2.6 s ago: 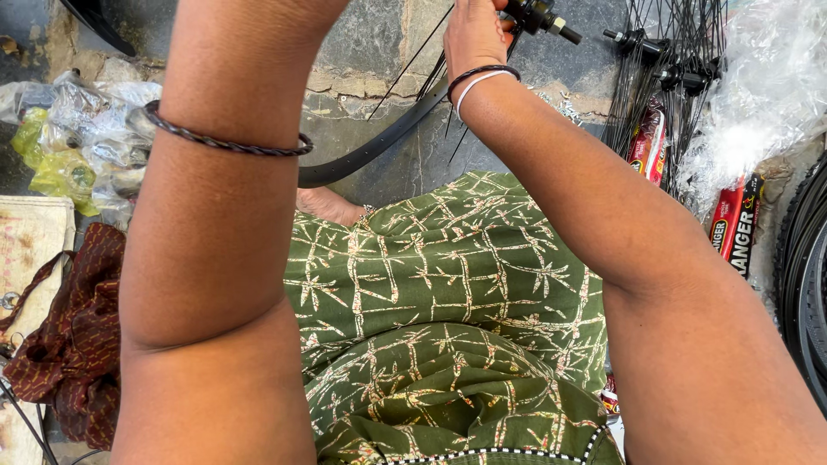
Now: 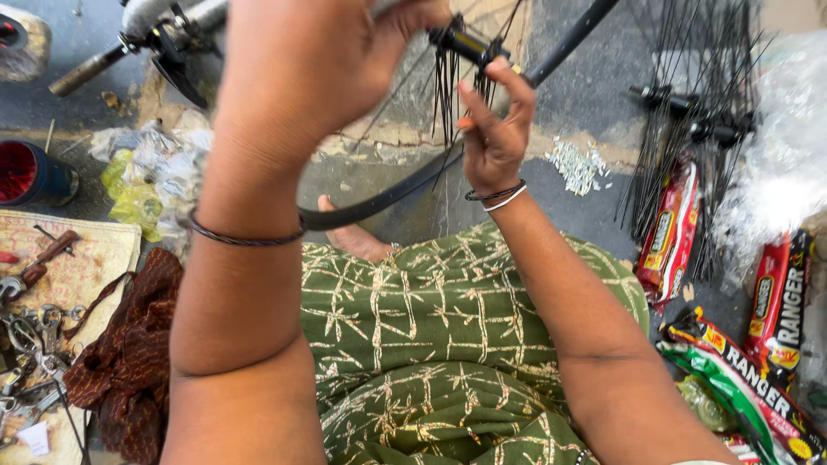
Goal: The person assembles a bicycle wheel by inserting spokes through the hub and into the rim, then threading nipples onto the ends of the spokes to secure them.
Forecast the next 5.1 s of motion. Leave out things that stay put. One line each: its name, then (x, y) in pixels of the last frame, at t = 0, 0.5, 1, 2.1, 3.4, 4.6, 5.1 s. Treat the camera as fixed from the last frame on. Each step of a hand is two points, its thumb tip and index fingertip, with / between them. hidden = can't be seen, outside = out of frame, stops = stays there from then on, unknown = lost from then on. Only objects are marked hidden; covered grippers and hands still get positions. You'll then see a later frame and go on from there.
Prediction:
black bicycle wheel rim: hidden outside (495, 92) (458, 127) (475, 101) (462, 117) (375, 155)
black wheel hub with spokes: (468, 45) (483, 79) (479, 73) (456, 108) (458, 109) (430, 117) (438, 132)
right hand: (457, 117)/(460, 87) (513, 86)/(488, 68) (496, 100)/(493, 102) (486, 121)/(498, 103) (511, 87)/(498, 105) (471, 110)/(466, 115) (456, 91)/(437, 123)

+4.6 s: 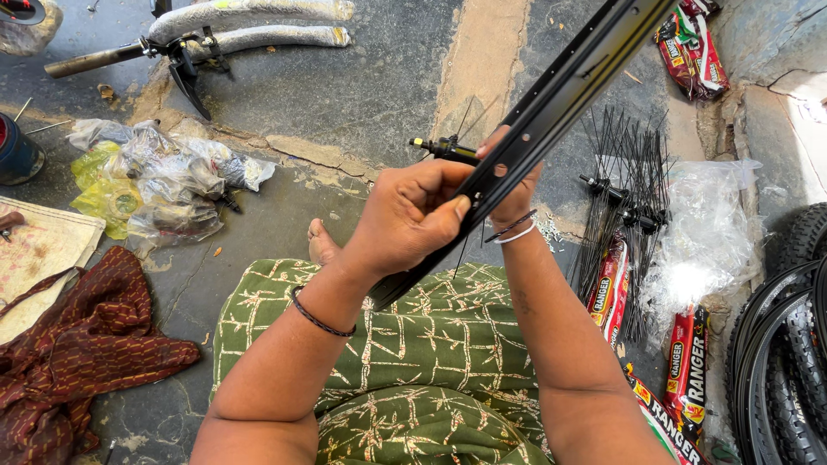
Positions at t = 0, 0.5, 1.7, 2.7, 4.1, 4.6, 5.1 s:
black bicycle wheel rim: (523, 145) (444, 163) (450, 209) (392, 168) (463, 155) (462, 157) (474, 157)
black wheel hub with spokes: (459, 152) (467, 165) (458, 138) (461, 170) (422, 177) stops
left hand: (463, 205)/(481, 179) (416, 152)/(436, 140) (456, 150)/(458, 158) (463, 176)/(468, 175) (467, 191)/(469, 188) (469, 191)/(472, 187) (464, 184)/(471, 178)
right hand: (494, 154)/(490, 157) (489, 135)/(466, 158) (526, 218)/(535, 215) (602, 193)/(600, 190) outside outside outside

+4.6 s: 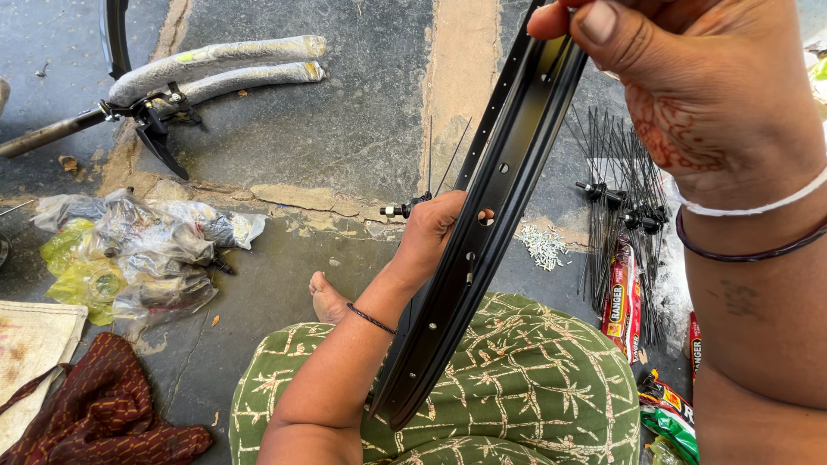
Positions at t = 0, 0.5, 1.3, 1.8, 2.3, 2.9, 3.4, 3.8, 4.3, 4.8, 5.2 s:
black bicycle wheel rim: (491, 194) (503, 193) (508, 189) (509, 191) (505, 192) (506, 192) (504, 191) (517, 191) (513, 192) (515, 184) (517, 181)
small silver spoke nipple: hidden (580, 12) (586, 14) (590, 16) (587, 18) (581, 20) (576, 22) (599, 24) (599, 17) (600, 12) (605, 8)
right hand: (602, 27)/(588, 16) (589, 30)/(592, 7) (562, 26)/(567, 32) (584, 41)/(596, 39) (592, 44)/(606, 43) (559, 23)/(575, 29) (594, 40)/(594, 38) (624, 23)/(615, 33) (608, 52)/(618, 32) (521, 270)/(512, 254) (523, 282)/(514, 274)

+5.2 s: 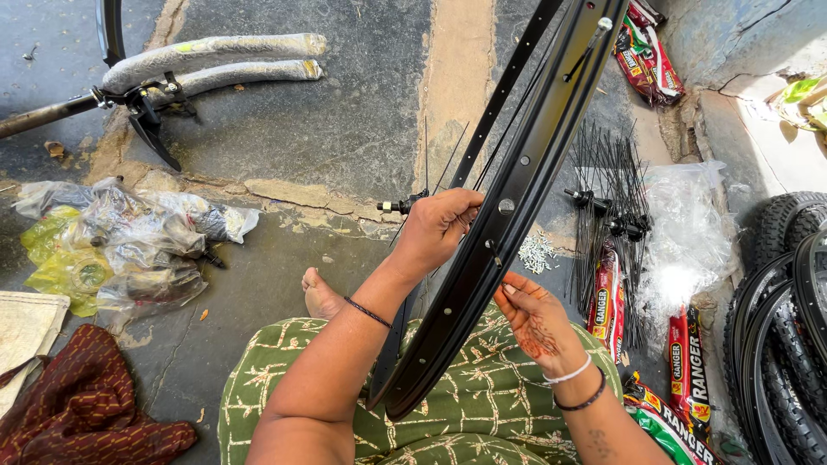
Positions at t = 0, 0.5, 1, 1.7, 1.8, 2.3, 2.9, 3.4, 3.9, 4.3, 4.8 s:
black bicycle wheel rim: (513, 187) (518, 186) (531, 182) (538, 185) (540, 184) (542, 186) (537, 172) (533, 189) (542, 190) (537, 193) (540, 187)
small silver spoke nipple: (602, 27) (609, 25) (619, 30) (631, 20) (636, 21) (640, 22) (633, 22) (631, 28) (644, 29) (637, 32) (636, 38)
small silver spoke nipple: hidden (623, 288) (599, 287) (546, 284) (535, 283) (523, 285) (509, 287) (508, 291) (512, 294) (516, 297) (520, 300)
right hand: (513, 287)/(504, 279) (627, 303)/(617, 278) (544, 288)/(538, 275) (498, 251)/(494, 239) (503, 252)/(501, 234) (513, 247)/(508, 253) (448, 307)/(514, 258) (468, 286)/(499, 268) (475, 295)/(498, 270) (482, 303)/(497, 272) (465, 304)/(492, 275)

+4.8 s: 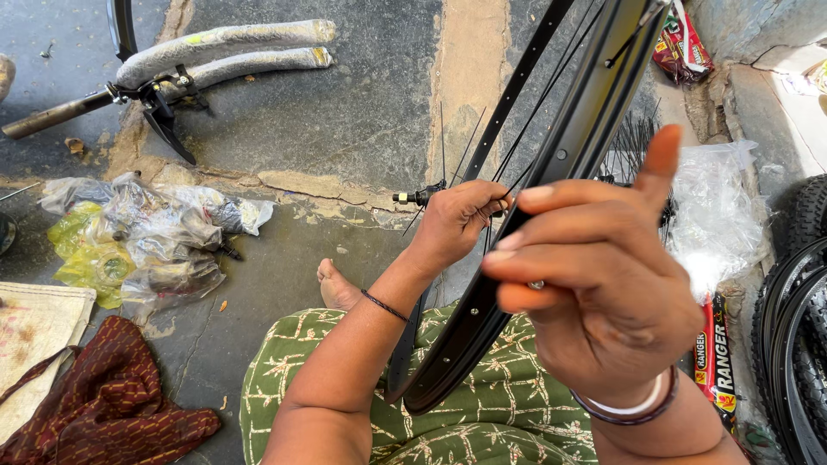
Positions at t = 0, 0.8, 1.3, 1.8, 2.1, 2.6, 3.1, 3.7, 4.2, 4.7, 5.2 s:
black bicycle wheel rim: (556, 168) (544, 156) (544, 158) (549, 162) (548, 167) (458, 207) (458, 190) (450, 167) (484, 166) (480, 164) (454, 164)
black wheel hub with spokes: (443, 196) (441, 194) (440, 194) (440, 195) (441, 192) (456, 140) (513, 164) (532, 143) (554, 140) (553, 138) (555, 151)
small silver spoke nipple: (659, 4) (640, 9) hidden hidden hidden hidden hidden hidden hidden hidden hidden
left hand: (500, 203)/(505, 190) (496, 201)/(503, 188) (493, 202)/(500, 189) (497, 202)/(503, 191) (496, 201)/(501, 187) (406, 254)/(417, 187) (452, 269)/(427, 204) (469, 175)/(440, 114) (496, 193)/(468, 129) (487, 204)/(460, 142) (458, 205)/(443, 136)
right hand: (478, 289)/(506, 259) (494, 321)/(543, 226) (487, 325)/(528, 230) (496, 284)/(518, 253) (481, 277)/(550, 252) (518, 73)/(543, 96) unknown

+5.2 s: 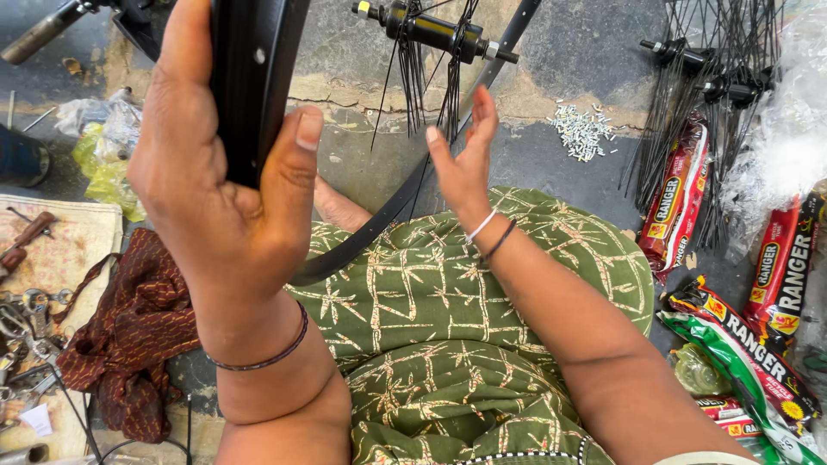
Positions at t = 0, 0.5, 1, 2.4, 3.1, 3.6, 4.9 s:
black bicycle wheel rim: (258, 84) (248, 79) (229, 49) (198, 20) (196, 12) outside outside
black wheel hub with spokes: (434, 32) (428, 24) (437, 19) outside outside outside (443, 11)
left hand: (295, 137)/(210, 48) (287, 130)/(205, 38) (276, 41)/(223, 6) outside outside (290, 45)/(313, 16) (351, 70)/(322, 72)
right hand: (431, 131)/(477, 88) (430, 117)/(452, 89) (431, 118)/(443, 101) (407, 113)/(433, 71) (438, 104)/(441, 99) (425, 133)/(405, 72) (451, 49)/(455, 49)

